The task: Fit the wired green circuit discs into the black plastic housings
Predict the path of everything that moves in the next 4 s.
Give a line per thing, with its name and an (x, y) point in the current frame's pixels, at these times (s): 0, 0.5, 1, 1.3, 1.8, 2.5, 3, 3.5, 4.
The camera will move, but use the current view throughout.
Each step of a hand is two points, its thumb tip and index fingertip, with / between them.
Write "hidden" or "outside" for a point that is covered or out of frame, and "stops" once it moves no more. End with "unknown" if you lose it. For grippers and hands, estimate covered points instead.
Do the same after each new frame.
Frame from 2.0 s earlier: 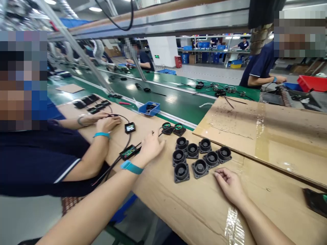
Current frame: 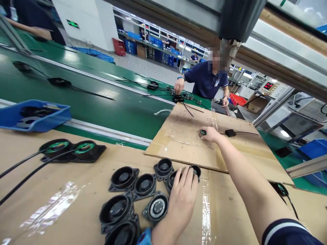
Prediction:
black plastic housing: (195, 172) (205, 196) (199, 190) (197, 193) (200, 204) (200, 213) (208, 204) (211, 208) (209, 207)
green circuit disc with cable and control box: (203, 133) (232, 211) (228, 222) (225, 218) (235, 222) (219, 215) (227, 210) (229, 211) (222, 210)
left hand: (193, 186)/(198, 179) (207, 202)/(210, 187) (210, 204)/(205, 186) (209, 209)/(207, 187) (212, 213)/(215, 198) (213, 234)/(215, 197) (216, 230)/(208, 189) (224, 243)/(216, 197) (213, 220)/(214, 207)
right hand: (204, 138)/(200, 131) (225, 206)/(223, 197) (219, 225)/(217, 208) (216, 223)/(214, 204) (224, 228)/(228, 206) (211, 223)/(209, 208) (217, 211)/(216, 198) (227, 206)/(226, 192) (232, 207)/(231, 204)

